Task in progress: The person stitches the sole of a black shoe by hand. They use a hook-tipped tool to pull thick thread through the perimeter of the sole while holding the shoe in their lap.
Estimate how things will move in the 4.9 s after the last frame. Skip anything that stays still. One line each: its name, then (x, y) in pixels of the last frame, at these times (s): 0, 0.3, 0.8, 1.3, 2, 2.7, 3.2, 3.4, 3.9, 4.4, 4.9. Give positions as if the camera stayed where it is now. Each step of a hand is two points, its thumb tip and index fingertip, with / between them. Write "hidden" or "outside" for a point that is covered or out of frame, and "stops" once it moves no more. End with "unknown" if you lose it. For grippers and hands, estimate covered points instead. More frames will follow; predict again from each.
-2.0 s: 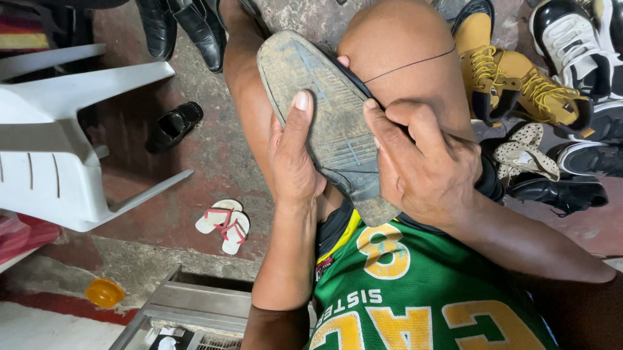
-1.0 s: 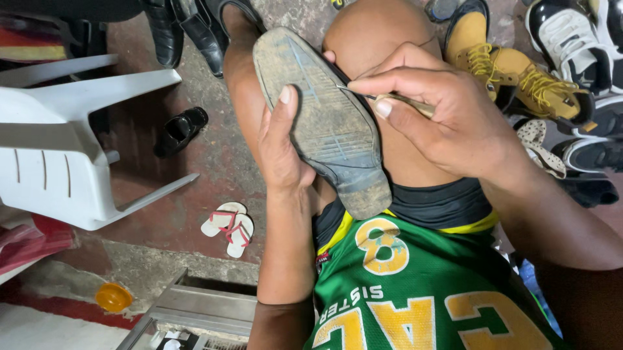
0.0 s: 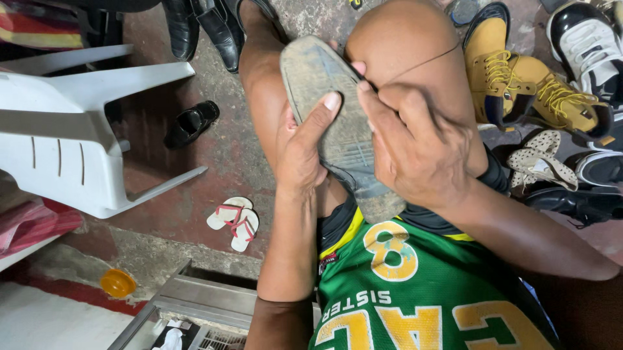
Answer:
wooden-handled hook awl: (412, 102) (409, 99) (383, 137) (410, 150) hidden hidden hidden hidden (375, 108) (422, 130) (382, 120)
left hand: (334, 100)/(323, 56) (334, 110)/(330, 69) (351, 129)/(292, 52) (336, 106)/(306, 61) (339, 107)/(313, 60) (343, 102)/(319, 62) (339, 103)/(322, 64) (339, 103)/(319, 59) (334, 103)/(314, 60) (315, 107)/(307, 56) (319, 111)/(302, 51)
right hand: (376, 119)/(362, 86) (389, 98)/(378, 66) (375, 142)/(366, 113) (395, 148)/(387, 121) (390, 142)/(380, 106) (386, 128)/(378, 99) (376, 122)/(369, 91) (374, 121)/(367, 90) (365, 108)/(354, 78) (409, 124)/(401, 93) (356, 129)/(366, 83)

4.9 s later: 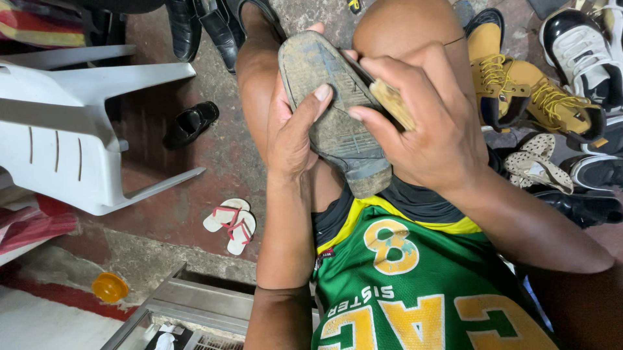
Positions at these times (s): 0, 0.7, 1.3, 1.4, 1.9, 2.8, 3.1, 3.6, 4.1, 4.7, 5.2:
wooden-handled hook awl: (387, 100) (407, 107) (388, 115) (387, 110) (384, 92) (378, 52) (395, 63) (394, 117) hidden hidden (399, 70)
left hand: (325, 94)/(310, 38) (327, 89)/(319, 35) (325, 87)/(317, 35) (324, 86)/(314, 36) (327, 86)/(317, 39) (326, 101)/(322, 55) (314, 93)/(322, 45) (317, 90)/(324, 45) (321, 90)/(325, 49) (316, 87)/(323, 45) (320, 106)/(332, 59)
right hand: (362, 111)/(374, 63) (393, 104)/(393, 73) (380, 120)/(375, 89) (374, 116)/(369, 85) (371, 108)/(361, 74) (360, 53)/(345, 14) (398, 72)/(381, 29) (382, 113)/(370, 78) (370, 116)/(357, 80) (357, 102)/(341, 68) (382, 72)/(374, 37)

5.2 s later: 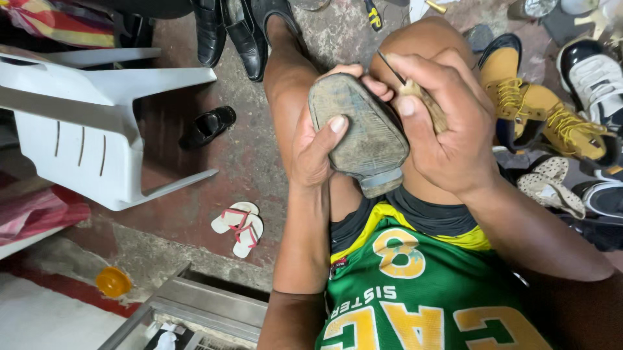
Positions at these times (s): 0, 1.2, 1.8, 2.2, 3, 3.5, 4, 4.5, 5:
black leather shoe with worn sole: (360, 132) (347, 134) (355, 137) (372, 135) (371, 138) (371, 137) (369, 138) (368, 137) (374, 141)
wooden-handled hook awl: (418, 97) hidden (410, 134) (425, 141) hidden hidden hidden hidden (432, 123)
left hand: (342, 126)/(353, 83) (343, 120)/(346, 78) (347, 123)/(355, 80) (375, 120)/(383, 84) (376, 122)/(379, 81) (375, 123)/(378, 82) (367, 126)/(376, 85) (372, 124)/(377, 84) (370, 129)/(383, 86)
right hand: (401, 98)/(396, 67) (371, 128)/(357, 94) (399, 126)/(389, 93) (416, 137)/(409, 101) (398, 135)/(391, 97) (403, 131)/(391, 94) (407, 138)/(391, 99) (401, 133)/(387, 95) (416, 128)/(394, 95)

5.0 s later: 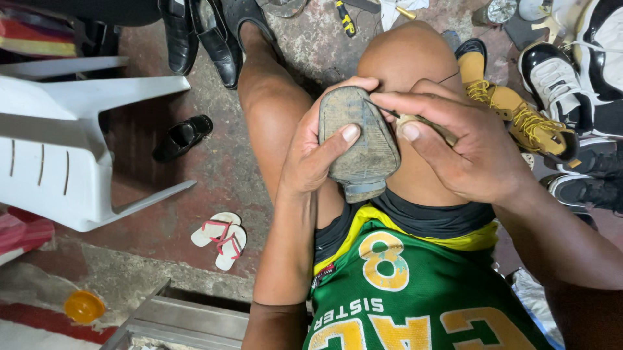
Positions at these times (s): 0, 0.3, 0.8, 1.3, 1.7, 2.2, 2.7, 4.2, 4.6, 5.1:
black leather shoe with worn sole: (359, 141) (355, 138) (360, 141) (359, 138) (362, 137) (371, 140) (369, 141) (377, 141) stops
wooden-handled hook awl: (417, 122) (412, 123) (404, 125) hidden hidden hidden (451, 91) hidden hidden hidden
left hand: (355, 129)/(367, 85) (357, 126)/(362, 86) (356, 131)/(369, 90) (357, 129)/(365, 89) (364, 131)/(372, 93) (380, 140)/(389, 101) (378, 137)/(397, 100) (393, 137)/(405, 110) stops
right hand: (401, 127)/(379, 94) (387, 139)/(374, 98) (399, 128)/(381, 97) (396, 133)/(380, 99) (403, 138)/(383, 102) (405, 122)/(375, 91) (441, 107)/(433, 70) (435, 140)/(424, 109) (440, 134)/(420, 104) (445, 128)/(420, 103)

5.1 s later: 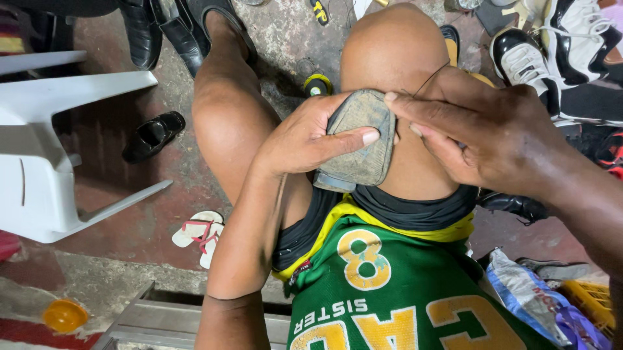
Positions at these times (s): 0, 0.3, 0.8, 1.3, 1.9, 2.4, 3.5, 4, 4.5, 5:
black leather shoe with worn sole: (357, 142) (355, 140) (354, 141) (357, 143) (396, 140) (388, 130) (386, 123) (389, 128) stops
wooden-handled hook awl: hidden hidden hidden hidden (467, 153) hidden hidden (488, 121) (449, 111) (487, 102)
left hand: (373, 138)/(384, 113) (372, 136)/(386, 121) (371, 135)/(385, 115) (377, 140)/(388, 117) (426, 146)/(383, 92) (408, 142)/(375, 91) stops
right hand: (426, 128)/(398, 103) (427, 122)/(392, 97) (422, 121)/(385, 94) (426, 121)/(394, 98) (450, 141)/(442, 112) (440, 144)/(434, 114) (433, 129)/(423, 102) (474, 129)/(467, 101) (433, 104)/(438, 72) (471, 107)/(480, 70)

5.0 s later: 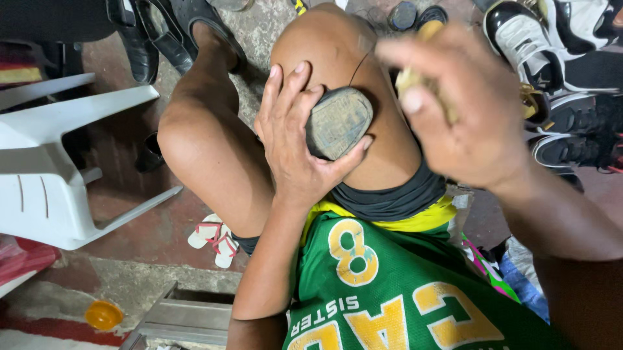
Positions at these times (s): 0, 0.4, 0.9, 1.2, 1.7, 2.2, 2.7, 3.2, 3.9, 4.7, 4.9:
black leather shoe with worn sole: (339, 123) (340, 124) (342, 121) (344, 118) (349, 121) (354, 124) (321, 130) (299, 133) (290, 118) stops
wooden-handled hook awl: (419, 86) (407, 139) (416, 130) (422, 125) (433, 116) (415, 108) (398, 98) (390, 97) (399, 100) (390, 145) (382, 142)
left hand: (369, 132)/(316, 86) (368, 133)/(317, 84) (369, 131)/(319, 83) (373, 131)/(321, 81) (376, 135)/(326, 85) (377, 137)/(337, 85) (370, 193)/(318, 159) (289, 163)/(305, 156) (326, 138)/(322, 126) (325, 133)/(315, 117) (326, 132)/(317, 117)
right hand: (405, 91)/(404, 54) (395, 133)/(384, 107) (388, 121)/(378, 99) (391, 115)/(377, 95) (397, 111)/(381, 91) (417, 113)/(398, 95) (367, 117)/(376, 78) (358, 110)/(367, 76) (378, 101)/(384, 68) (389, 146)/(380, 115) (385, 149)/(376, 114)

